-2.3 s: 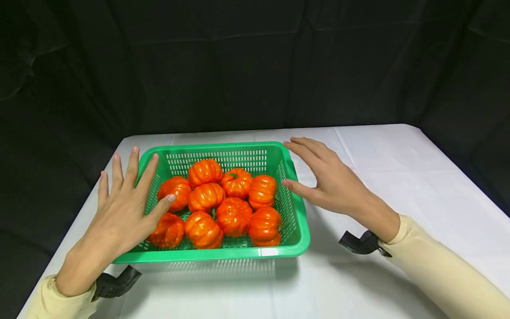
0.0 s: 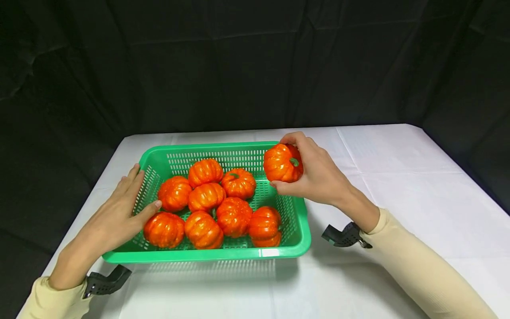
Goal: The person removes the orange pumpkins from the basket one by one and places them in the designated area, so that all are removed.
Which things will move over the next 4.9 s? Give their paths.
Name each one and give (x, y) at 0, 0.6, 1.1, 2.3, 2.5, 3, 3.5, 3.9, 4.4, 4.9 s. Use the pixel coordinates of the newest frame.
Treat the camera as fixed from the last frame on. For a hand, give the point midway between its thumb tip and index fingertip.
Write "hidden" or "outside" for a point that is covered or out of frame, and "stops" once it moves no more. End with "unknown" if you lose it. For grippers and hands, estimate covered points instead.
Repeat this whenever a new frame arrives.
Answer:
small orange pumpkin: (283, 164) (307, 158) (319, 160) (326, 160) (326, 161) (325, 163) (323, 165) stops
left hand: (168, 185) (163, 182) (155, 182) stops
right hand: (285, 165) (305, 159) (317, 159) (330, 159) (329, 160) (330, 162) (329, 162) (304, 155) (268, 204) (272, 224)

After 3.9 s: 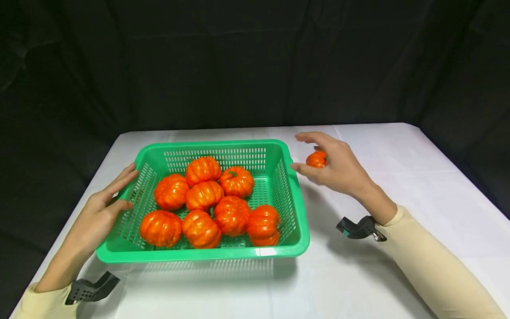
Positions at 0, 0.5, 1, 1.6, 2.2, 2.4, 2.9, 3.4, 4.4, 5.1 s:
small orange pumpkin: (263, 225) (263, 225) (263, 226) (260, 220) (260, 205) (262, 201) (282, 185) (318, 152) (356, 148) (348, 161)
right hand: (303, 154) (266, 203) (270, 222) (265, 217) (264, 206) (266, 201) (287, 184) (322, 151) (358, 145) (350, 158)

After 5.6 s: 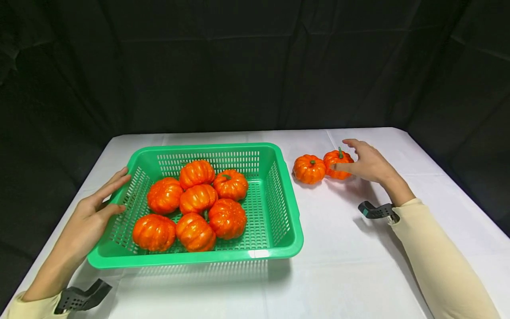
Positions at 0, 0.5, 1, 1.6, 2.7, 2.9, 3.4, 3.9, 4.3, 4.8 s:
small orange pumpkin: (227, 219) (227, 219) (227, 219) (227, 219) (233, 216) (234, 220) (231, 221) (236, 210) (250, 200) (267, 189)
right hand: (342, 154) (290, 160) (238, 188) (227, 207) (240, 217) (242, 219) (236, 219) (241, 209) (257, 198) (273, 190)

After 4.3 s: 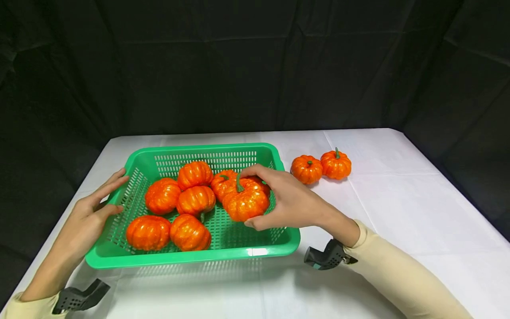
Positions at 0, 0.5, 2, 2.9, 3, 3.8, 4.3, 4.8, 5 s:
small orange pumpkin: (246, 200) (263, 190) (327, 150) (357, 148) (362, 148) (363, 161) stops
right hand: (254, 199) (270, 190) (332, 150) (361, 145) (364, 144) (366, 159) (364, 161) (364, 144) (335, 135)

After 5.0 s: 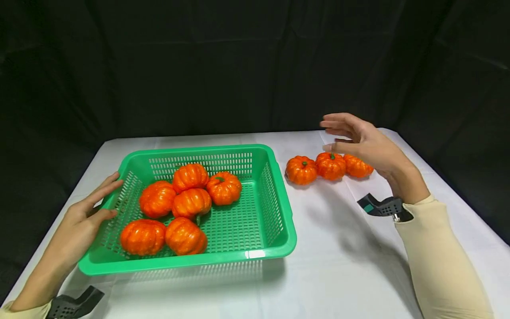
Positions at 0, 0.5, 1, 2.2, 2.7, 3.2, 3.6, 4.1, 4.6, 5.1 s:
small orange pumpkin: (224, 189) (224, 189) (224, 189) (225, 193) (224, 183) (224, 177) (232, 174) (254, 172) (277, 170) (298, 170)
right hand: (330, 136) (258, 154) (230, 164) (231, 194) (229, 182) (229, 174) (236, 171) (256, 168) (280, 166) (300, 167)

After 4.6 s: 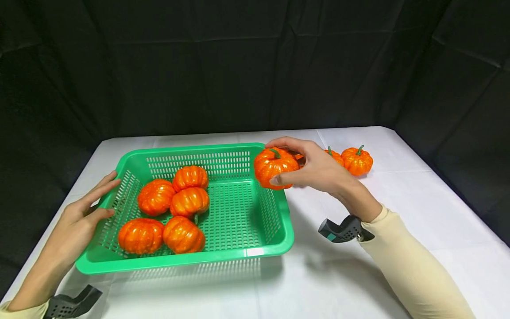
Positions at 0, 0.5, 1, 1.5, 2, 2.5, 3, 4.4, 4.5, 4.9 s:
small orange pumpkin: (276, 168) (297, 168) (309, 180) (308, 185) (307, 189) (306, 190) (312, 188) (304, 193) stops
right hand: (279, 165) (299, 165) (312, 176) (312, 180) (314, 185) (312, 187) (316, 181) (264, 162) (252, 165) (218, 173)

